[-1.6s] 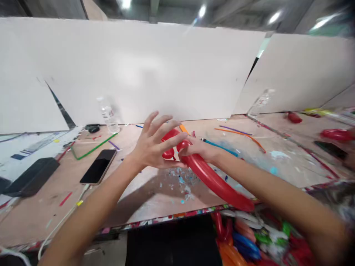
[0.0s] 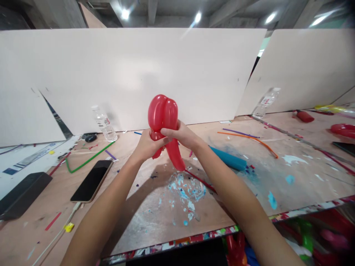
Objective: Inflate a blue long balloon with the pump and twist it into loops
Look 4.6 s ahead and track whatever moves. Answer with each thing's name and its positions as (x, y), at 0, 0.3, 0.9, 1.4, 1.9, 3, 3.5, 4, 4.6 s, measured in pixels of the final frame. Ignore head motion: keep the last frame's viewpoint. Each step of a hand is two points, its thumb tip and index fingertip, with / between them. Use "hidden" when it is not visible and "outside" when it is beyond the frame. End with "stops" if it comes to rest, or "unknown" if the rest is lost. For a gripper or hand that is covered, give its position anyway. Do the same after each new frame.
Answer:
red long balloon: (168, 122) (171, 120) (158, 129) (158, 127) (154, 131) (148, 124) (148, 125) (150, 125) (150, 127)
left hand: (173, 138)/(168, 137) (164, 130)/(156, 120) (160, 133)/(164, 129) (163, 131)/(163, 127) (152, 123)/(154, 122) (153, 124)/(149, 124) (154, 124)/(149, 125) (156, 125)/(151, 126) (153, 123)/(149, 127)
right hand: (162, 127)/(160, 123) (160, 126)/(159, 122) (153, 146)/(153, 140) (153, 140)/(152, 136) (156, 136)/(151, 136) (154, 133)/(161, 130) (158, 135)/(160, 133) (161, 136)/(161, 129) (157, 136)/(158, 132)

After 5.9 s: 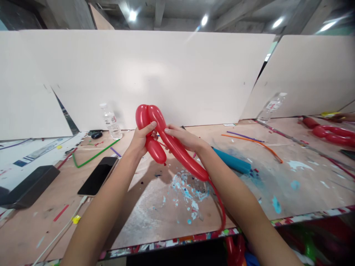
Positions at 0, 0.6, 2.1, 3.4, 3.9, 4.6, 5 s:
red long balloon: (160, 127) (160, 126) (161, 122) (166, 114) (167, 109) stops
left hand: (157, 122)/(154, 127) (156, 121)/(153, 130) (157, 119)/(155, 126) (152, 119)/(152, 125) (147, 117)/(153, 125) (144, 118)/(156, 129) (144, 117)/(156, 129)
right hand: (163, 130)/(163, 133) (169, 134)/(162, 142) (161, 134)/(168, 130) (177, 120)/(172, 126) (176, 119)/(178, 117) (186, 114)/(182, 114) (185, 112)/(182, 115)

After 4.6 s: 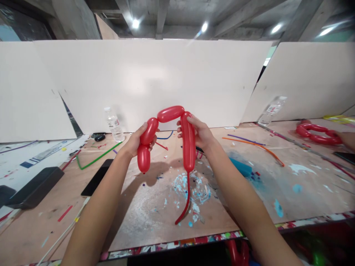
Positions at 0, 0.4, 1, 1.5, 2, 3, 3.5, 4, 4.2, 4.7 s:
red long balloon: (171, 115) (171, 114) (170, 114) (170, 114) (169, 114) (169, 113) (169, 113) (171, 113) (173, 117) (160, 110)
left hand: (147, 121)/(158, 132) (147, 120)/(158, 132) (146, 119)/(157, 131) (146, 119)/(157, 131) (146, 119)/(157, 131) (145, 118)/(152, 132) (144, 117)/(154, 130) (151, 123)/(158, 134) (158, 131)/(159, 140) (135, 116)/(149, 123)
right hand: (187, 118)/(183, 118) (186, 116)/(183, 119) (185, 116)/(181, 120) (185, 117)/(181, 120) (184, 117)/(181, 121) (184, 117)/(181, 122) (183, 118)/(180, 123) (190, 111)/(180, 124) (192, 115)/(182, 121) (184, 119)/(176, 129)

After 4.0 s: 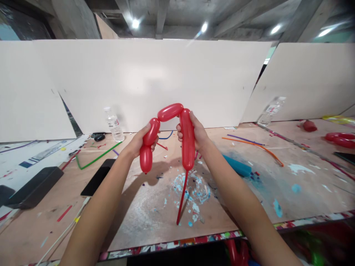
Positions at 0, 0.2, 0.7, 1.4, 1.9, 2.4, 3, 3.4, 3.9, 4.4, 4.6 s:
red long balloon: (171, 113) (173, 117) (160, 110) (149, 125) (154, 126) (165, 127) (176, 135) (170, 135) (165, 134) (163, 129) (162, 130)
left hand: (151, 123)/(158, 134) (158, 131)/(159, 140) (135, 116)/(149, 123) (122, 112)/(137, 118) (132, 113)/(144, 119) (164, 124)/(164, 123) (181, 143)/(185, 142) (177, 141)/(179, 141) (173, 139)/(175, 137) (178, 134)/(173, 134) (177, 133)/(172, 134)
right hand: (190, 111)/(180, 124) (192, 115)/(182, 121) (184, 119)/(176, 129) (160, 138)/(156, 147) (157, 144)/(154, 145) (166, 145)/(164, 141) (172, 159)/(171, 148) (176, 156)/(172, 152) (181, 164)/(178, 172) (179, 157)/(178, 155) (179, 155)/(181, 150)

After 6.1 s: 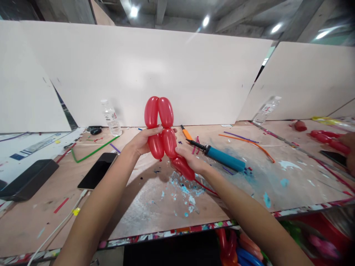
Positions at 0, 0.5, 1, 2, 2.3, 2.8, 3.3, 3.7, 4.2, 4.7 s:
red long balloon: (165, 129) (159, 128) (159, 127) (178, 125) (180, 128) (180, 130) (180, 131) (180, 131) (176, 129) (173, 125)
left hand: (164, 127)/(170, 127) (162, 127)/(166, 124) (161, 126)/(165, 123) (177, 137)/(181, 133) (180, 141)/(181, 138) (185, 146)/(185, 144) (185, 145)/(184, 144) (184, 145)/(184, 144) (179, 144)/(179, 141) (176, 141)/(177, 135)
right hand: (175, 148)/(173, 163) (172, 162)/(166, 154) (175, 161)/(168, 152) (181, 142)/(176, 143) (175, 151)/(178, 151) (177, 155)/(179, 154) (177, 155)/(184, 155) (176, 154)/(183, 155) (183, 154)/(173, 150) (176, 155)/(177, 163)

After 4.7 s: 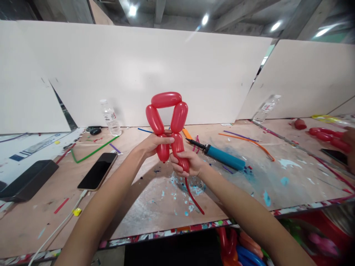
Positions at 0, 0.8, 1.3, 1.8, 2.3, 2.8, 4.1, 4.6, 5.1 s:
red long balloon: (172, 124) (173, 128) (173, 128) (172, 129) (172, 129) (167, 124) (176, 124) (181, 122) (174, 120)
left hand: (176, 141)/(176, 134) (179, 145)/(175, 139) (179, 145)/(176, 139) (180, 144)/(175, 139) (179, 143)/(173, 140) (174, 139)/(174, 134) (174, 139)/(174, 135) (180, 142)/(179, 141) (173, 132)/(177, 134)
right hand: (176, 154)/(176, 162) (174, 148)/(174, 161) (174, 147)/(175, 161) (173, 146)/(178, 160) (172, 145)/(180, 158) (180, 139)/(169, 156) (184, 136)/(177, 149) (195, 127)/(184, 136) (183, 139)/(178, 135)

